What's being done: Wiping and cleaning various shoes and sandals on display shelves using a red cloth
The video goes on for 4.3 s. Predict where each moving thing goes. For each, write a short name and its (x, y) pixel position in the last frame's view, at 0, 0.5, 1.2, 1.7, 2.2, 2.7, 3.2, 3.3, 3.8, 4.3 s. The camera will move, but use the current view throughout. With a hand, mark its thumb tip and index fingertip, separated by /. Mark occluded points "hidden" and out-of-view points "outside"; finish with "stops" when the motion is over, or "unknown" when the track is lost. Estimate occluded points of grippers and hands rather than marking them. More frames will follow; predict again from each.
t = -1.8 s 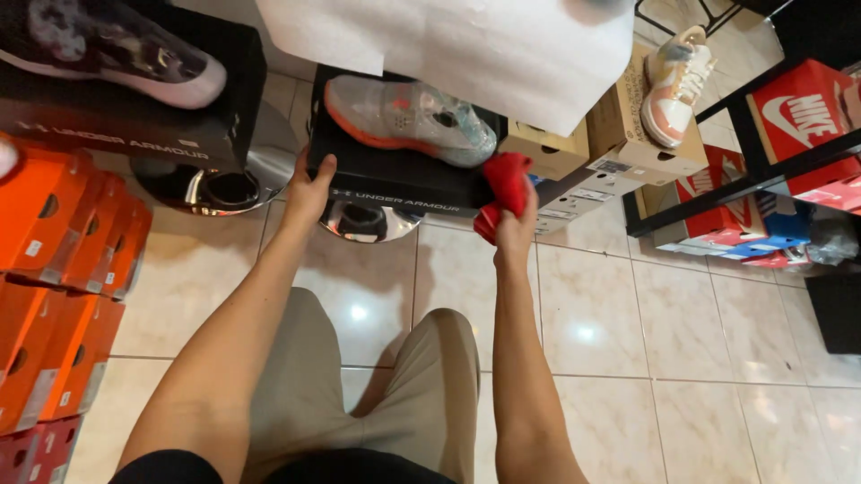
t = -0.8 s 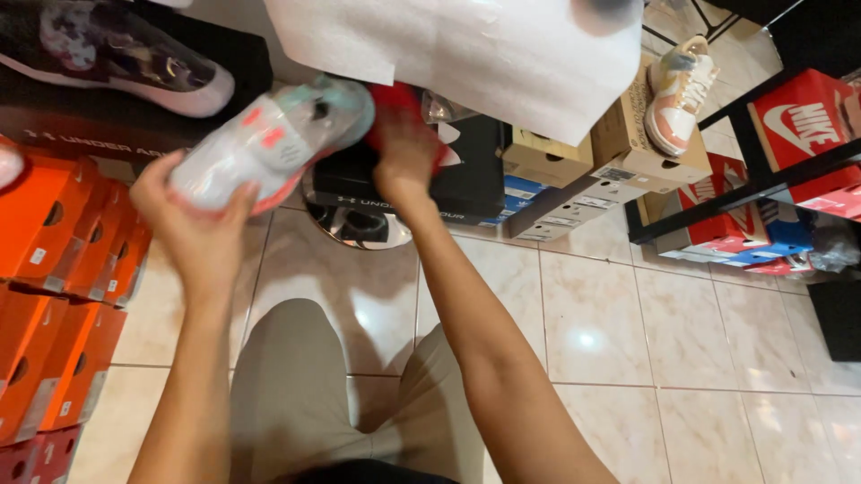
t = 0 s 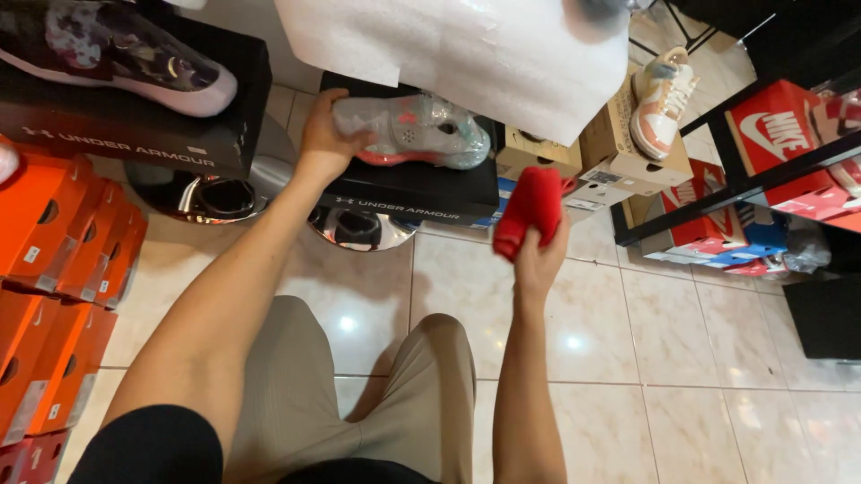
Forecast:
red cloth: (530, 210) (254, 76) (51, 61) (21, 49) (143, 40) (321, 317) (363, 339) (373, 335) (413, 317) (523, 366)
black and purple patterned sneaker: (118, 59) (119, 51) (117, 130) (187, 381) (137, 218) (121, 50) (191, 51) (191, 51) hidden hidden
left hand: (370, 139)/(343, 95) (69, 62)/(2, 34) outside (76, 435)/(57, 425) outside outside (127, 190)/(108, 177) (244, 272)/(245, 254) (413, 315)/(391, 294) (532, 346)/(526, 337)
right hand: (533, 232)/(549, 201) (285, 120)/(276, 54) (142, 108)/(47, 80) (110, 89)/(43, 49) (209, 70)/(153, 11) (365, 335)/(329, 302) (385, 344)/(381, 316) (398, 332)/(393, 319) (446, 339)/(474, 310) (522, 368)/(521, 365)

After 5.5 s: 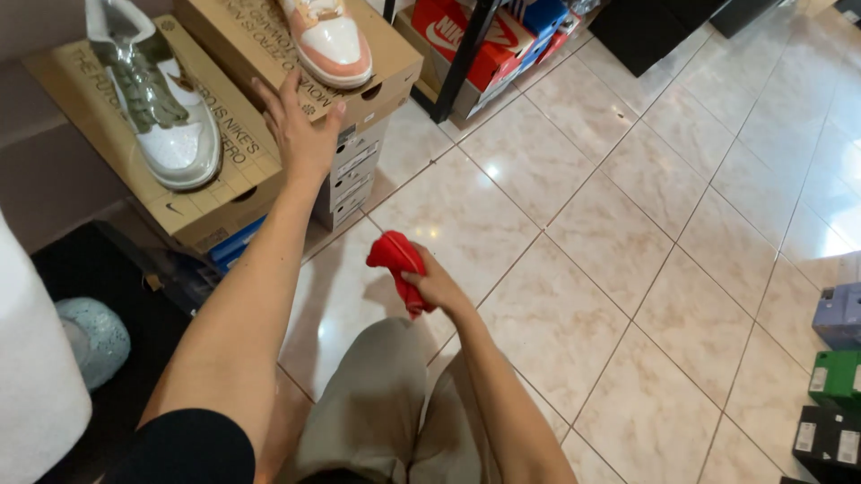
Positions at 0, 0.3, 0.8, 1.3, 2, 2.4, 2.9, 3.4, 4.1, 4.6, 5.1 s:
red cloth: (400, 268) (411, 232) (395, 242) (473, 82) (398, 222) (374, 209) (391, 195) (418, 169) (433, 154) (437, 191) (376, 240)
stack of gray shoeboxes topped by tan box and peach sneaker: (336, 101) (341, 89) (351, 94) (357, 100) (329, 125) (285, 132) (325, 122) (405, 62) (429, 55) (432, 30) (432, 30)
left hand: (341, 108)/(296, 69) (336, 99)/(300, 65) (319, 104)/(255, 63) (321, 109)/(263, 90) (360, 218)/(340, 212) (293, 188)/(294, 202) (325, 176)/(337, 192) (375, 106)/(377, 124) (388, 101)/(399, 109) (387, 176)/(371, 179) (228, 273)/(219, 273)
right hand: (410, 275)/(408, 242) (417, 235)/(414, 207) (405, 232)/(399, 226) (476, 103)/(498, 73) (402, 210)/(399, 183) (376, 201)/(369, 171) (394, 183)/(389, 160) (422, 157)/(424, 135) (436, 141)/(438, 120) (444, 183)/(434, 163) (350, 232)/(346, 232)

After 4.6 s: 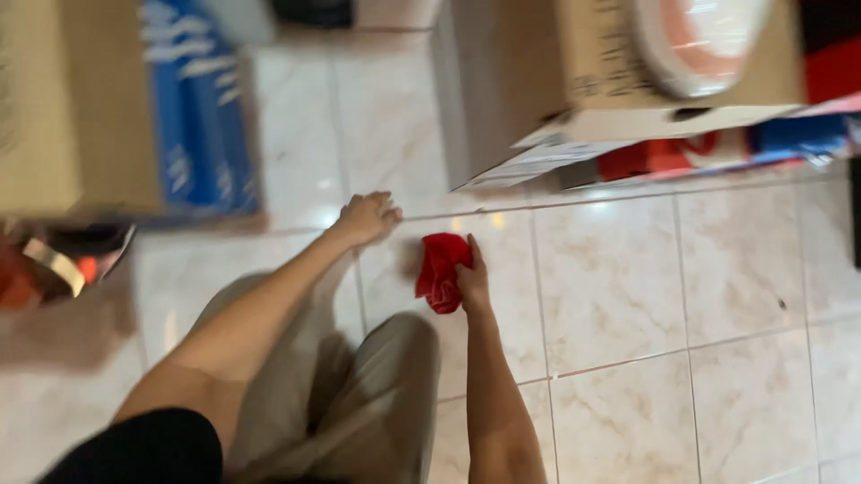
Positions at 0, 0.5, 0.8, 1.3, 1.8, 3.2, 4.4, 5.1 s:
red cloth: (443, 270) (313, 290) (261, 249) (231, 243) (278, 242) (406, 214) (419, 226) (383, 331)
stack of blue shoeboxes topped by tan box: (128, 114) (128, 114) (167, 127) (141, 139) (197, 141) (363, 118) (395, 81) (391, 64)
left hand: (398, 213)/(386, 197) (73, 240)/(84, 224) (91, 199)/(102, 191) (126, 200)/(131, 186) (177, 201)/(196, 193) (323, 149)/(330, 163) (337, 83)/(305, 69) (462, 50)/outside
right hand: (457, 269)/(468, 233) (284, 265)/(292, 253) (249, 225)/(275, 190) (224, 216)/(255, 189) (275, 216)/(302, 190) (413, 187)/(431, 169) (426, 191)/(452, 187) (399, 341)/(389, 316)

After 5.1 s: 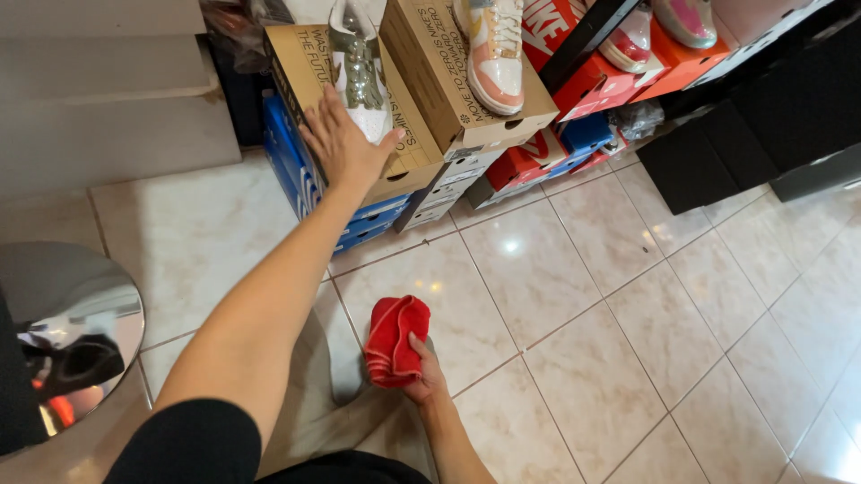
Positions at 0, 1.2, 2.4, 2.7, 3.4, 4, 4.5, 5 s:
red cloth: (396, 339) (325, 332) (381, 320) (407, 277) (489, 170) (369, 125) (320, 94) (364, 54)
white and olive sneaker: (361, 74) (298, 321) (304, 362) (316, 355) (327, 300) (251, 254) (224, 146) (295, 112)
left hand: (403, 131)/(327, 87) (252, 319)/(241, 297) (193, 368)/(201, 364) (176, 366)/(202, 353) (175, 338)/(203, 324) (127, 309)/(167, 284) (148, 200)/(178, 193) (236, 160)/(237, 162)
right hand: (411, 337)/(395, 330) (347, 333)/(396, 284) (391, 339)/(396, 326) (415, 301)/(422, 324) (458, 220)/(507, 187) (357, 166)/(378, 148) (353, 134)/(318, 109) (362, 109)/(343, 66)

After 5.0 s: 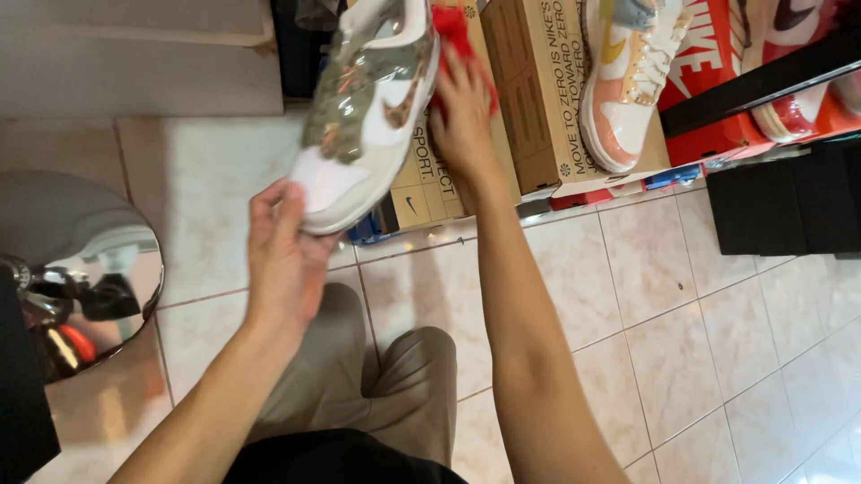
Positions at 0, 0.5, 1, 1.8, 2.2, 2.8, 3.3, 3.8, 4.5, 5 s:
red cloth: (460, 47) (509, 331) (268, 258) (315, 94) (327, 94) (329, 233) (329, 199) (330, 203) (309, 150) (344, 234)
white and olive sneaker: (366, 114) (462, 114) (470, 107) stops
stack of blue shoeboxes topped by tan box: (417, 175) (417, 175) (417, 175) (414, 147) (422, 154) (416, 159) (429, 190) (432, 206) (432, 171) (438, 164)
left hand: (294, 196)/(292, 183) (458, 172)/(408, 156) (291, 262)/(258, 245) (332, 95)/(335, 77) (323, 87)/(325, 84) (311, 244)/(328, 216) (321, 222)/(321, 170) (338, 193)/(333, 159) (310, 158)/(287, 136) (354, 243)/(334, 215)
right hand: (441, 112)/(431, 57) (500, 359)/(518, 320) (470, 244)/(493, 231) (467, 207)/(475, 193) (466, 213)/(470, 200) (465, 222)/(466, 211) (437, 234)/(431, 233) (409, 250)/(408, 253) (390, 254)/(402, 254) (419, 269)/(424, 267)

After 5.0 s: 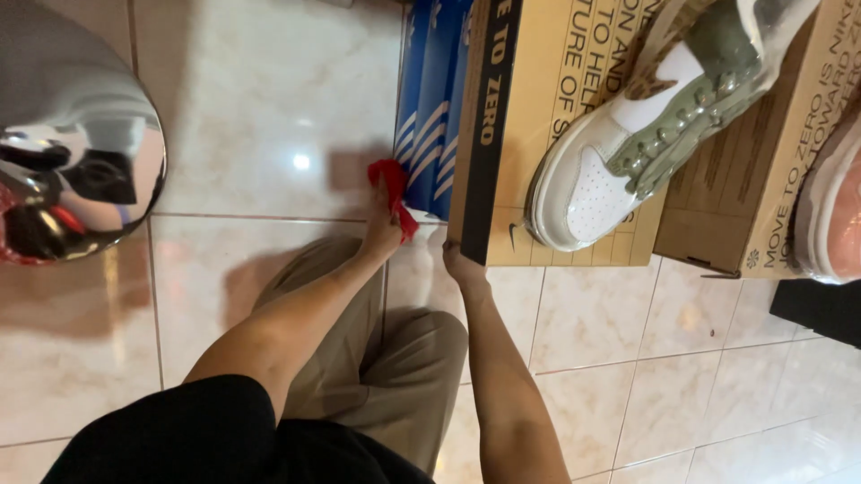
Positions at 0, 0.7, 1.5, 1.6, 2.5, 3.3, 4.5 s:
red cloth: (391, 195) (405, 211) (462, 239) (460, 231) (394, 219) (425, 232) (422, 275)
stack of blue shoeboxes topped by tan box: (525, 141) (513, 131) (539, 221) (535, 214) (498, 188) (487, 148) (480, 160)
left hand: (399, 208)/(387, 170) (414, 223)/(419, 194) (442, 267)/(468, 214) (447, 256)/(465, 203) (385, 234)/(403, 185) (411, 247)/(417, 223) (418, 290)/(394, 246)
right hand: (455, 244)/(461, 243) (451, 236)/(451, 234) (556, 252)/(593, 233) (570, 249)/(596, 225) (464, 230)/(470, 212) (444, 213)/(450, 202) (454, 302)/(467, 282)

